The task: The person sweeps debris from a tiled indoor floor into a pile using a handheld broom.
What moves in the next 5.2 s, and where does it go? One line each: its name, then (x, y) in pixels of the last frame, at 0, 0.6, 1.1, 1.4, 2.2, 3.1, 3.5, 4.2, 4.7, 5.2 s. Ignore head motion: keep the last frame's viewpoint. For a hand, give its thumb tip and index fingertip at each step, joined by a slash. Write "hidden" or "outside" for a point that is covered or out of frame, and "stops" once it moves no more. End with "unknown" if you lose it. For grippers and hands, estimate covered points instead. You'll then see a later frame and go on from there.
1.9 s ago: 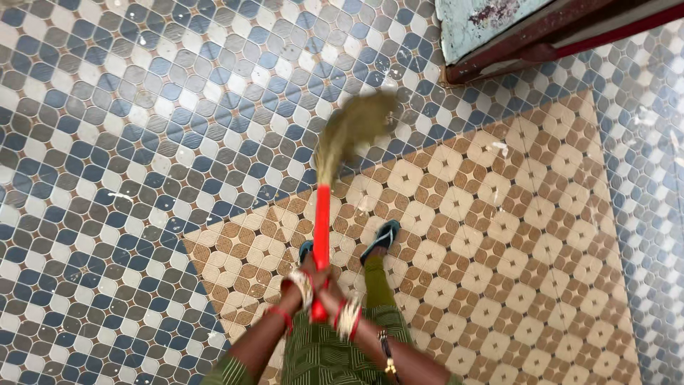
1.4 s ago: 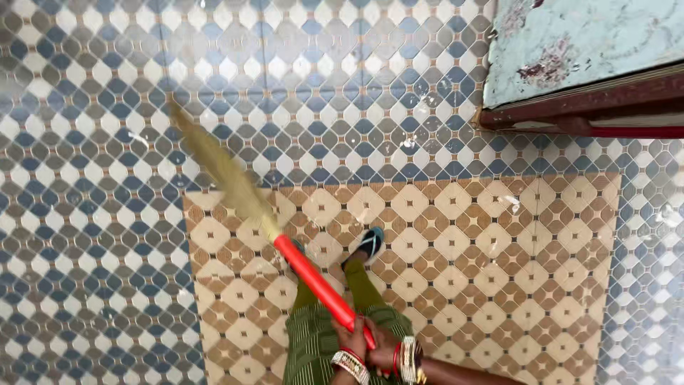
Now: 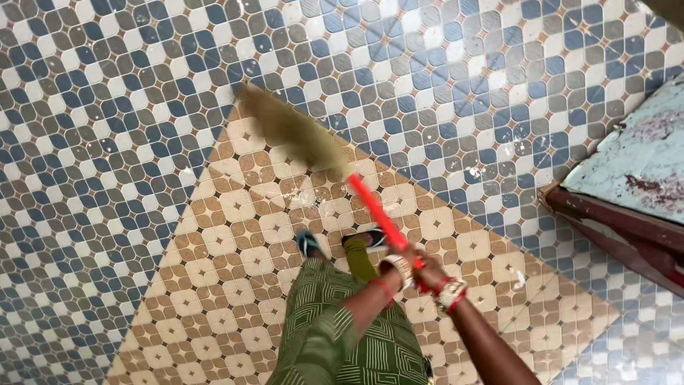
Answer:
grass broom with red handle: (348, 178) (254, 135) (284, 100) (325, 24) outside outside outside outside outside outside
left hand: (417, 241)/(408, 240) (331, 235)/(303, 216) (343, 166)/(330, 163) (345, 137)/(334, 121) (342, 55)/(332, 49) outside outside (207, 15)/outside outside/(132, 1) outside
right hand: (410, 270)/(411, 252) (329, 253)/(336, 230) (333, 197)/(341, 184) (324, 155)/(340, 141) (322, 67)/(331, 70) outside outside outside/(198, 8) outside outside

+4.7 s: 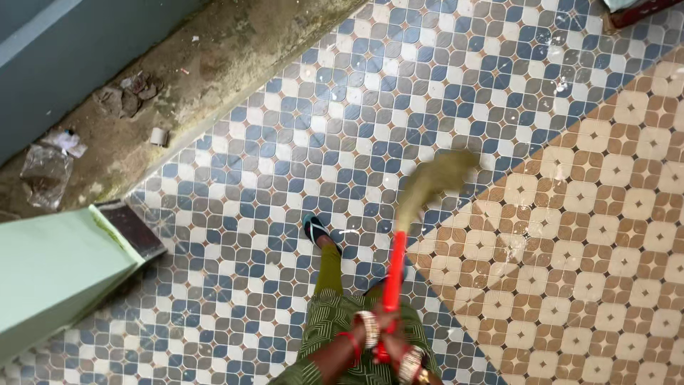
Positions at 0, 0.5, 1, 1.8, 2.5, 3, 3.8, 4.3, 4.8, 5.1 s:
grass broom with red handle: (400, 235) (305, 139) (412, 186) (514, 176) (480, 80) (550, 104) (523, 48) (499, 3) (662, 142) outside
left hand: (406, 312)/(404, 311) (350, 229)/(336, 225) (385, 254)/(378, 245) (481, 243)/(471, 221) (482, 186)/(465, 174) (519, 152)/(507, 149) (521, 125)/(501, 116) (518, 98)/(494, 100) (642, 207)/(623, 186) (645, 255)/(635, 233)
right hand: (371, 324)/(371, 321) (336, 244)/(344, 229) (362, 254)/(362, 251) (460, 239)/(475, 237) (483, 185)/(477, 182) (487, 153)/(488, 151) (507, 140)/(511, 130) (535, 101)/(529, 88) (619, 213)/(618, 210) (646, 243)/(632, 249)

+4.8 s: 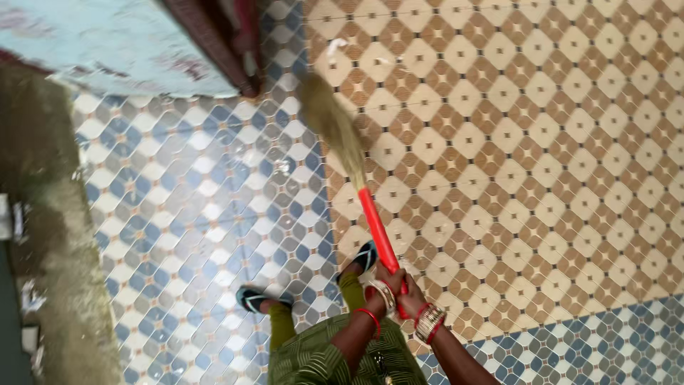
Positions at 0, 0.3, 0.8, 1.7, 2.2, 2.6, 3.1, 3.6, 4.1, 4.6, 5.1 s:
grass broom with red handle: (363, 190) (450, 197) (396, 157) (459, 118) (492, 31) (553, 120) outside (626, 114) (535, 5) outside outside
left hand: (403, 266)/(380, 252) (442, 299)/(426, 271) (389, 225)/(374, 216) (434, 179)/(420, 168) (495, 132)/(482, 116) (529, 163)/(512, 162) (494, 45)/(475, 51) (595, 153)/(590, 156) (529, 48)/(523, 58) (589, 43)/(572, 46) (597, 28)/(581, 37)
right hand: (394, 296)/(397, 274) (429, 303)/(434, 295) (366, 225)/(365, 226) (418, 168)/(417, 169) (510, 118)/(485, 120) (517, 144)/(505, 148) (506, 61)/(494, 62) (569, 157)/(562, 161) (507, 59)/(508, 57) (592, 42)/(580, 44) (582, 31)/(573, 37)

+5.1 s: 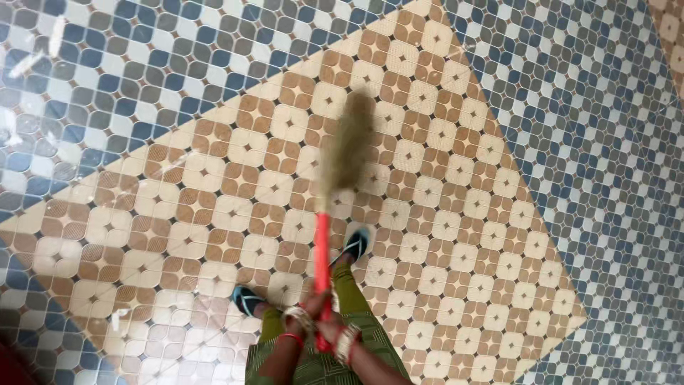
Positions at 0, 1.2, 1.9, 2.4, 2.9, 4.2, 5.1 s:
grass broom with red handle: (323, 216) (307, 134) (435, 150) (271, 25) (424, 63) outside outside
left hand: (335, 285)/(331, 279) (352, 198)/(337, 198) (417, 211)/(405, 204) (347, 96)/(332, 102) (420, 124)/(397, 112) outside outside
right hand: (311, 316)/(312, 310) (346, 227)/(342, 229) (401, 222)/(396, 217) (344, 121)/(343, 120) (410, 125)/(406, 134) (386, 3)/(386, 13) outside

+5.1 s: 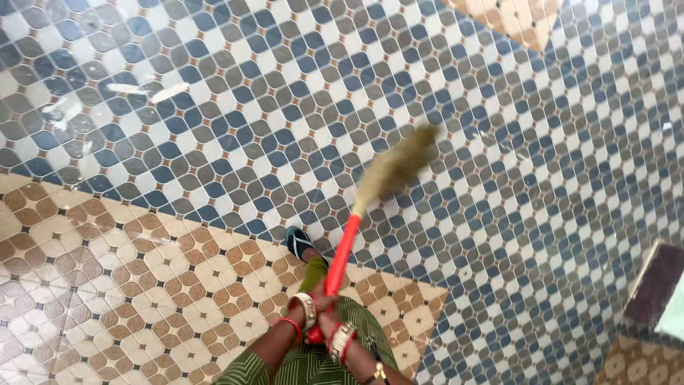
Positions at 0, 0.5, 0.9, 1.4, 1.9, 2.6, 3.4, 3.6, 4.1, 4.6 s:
grass broom with red handle: (355, 218) (293, 132) (317, 192) (326, 132) (289, 234) (164, 152) (98, 117) (113, 223) (8, 258) outside
left hand: (342, 295)/(331, 269) (358, 215)/(339, 206) (422, 228)/(405, 225) (416, 126)/(409, 131) (377, 197)/(373, 201) (286, 172)/(267, 173) (211, 147)/(202, 150) (217, 204)/(208, 209) (77, 214)/(89, 216) (98, 63)/(94, 75)
right hand: (324, 285)/(320, 283) (347, 239)/(344, 235) (433, 263)/(425, 254) (429, 150)/(427, 150) (405, 217)/(397, 213) (304, 205)/(298, 200) (221, 180)/(223, 177) (234, 230)/(234, 225) (98, 228)/(101, 225) (89, 83)/(96, 88)

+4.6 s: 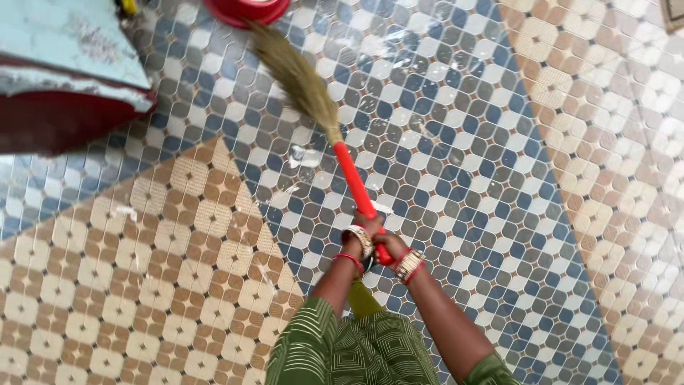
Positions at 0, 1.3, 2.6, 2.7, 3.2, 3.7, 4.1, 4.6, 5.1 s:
grass broom with red handle: (338, 144) (358, 164) (380, 107) (394, 158) (406, 182) (470, 158) (481, 277) (503, 80) (482, 339)
left hand: (381, 216)/(367, 209) (310, 263)/(308, 260) (321, 202)/(317, 190) (306, 236)/(312, 215) (338, 212)/(335, 203) (395, 241)/(394, 230) (414, 285)/(414, 273) (462, 178)/(445, 170) (455, 342)/(451, 327)
right hand: (372, 238)/(370, 241) (274, 265)/(297, 254) (286, 205)/(321, 197) (273, 223)/(311, 229) (315, 184)/(328, 190) (372, 230)/(394, 232) (419, 266)/(409, 263) (453, 178)/(452, 173) (423, 316)/(414, 310)

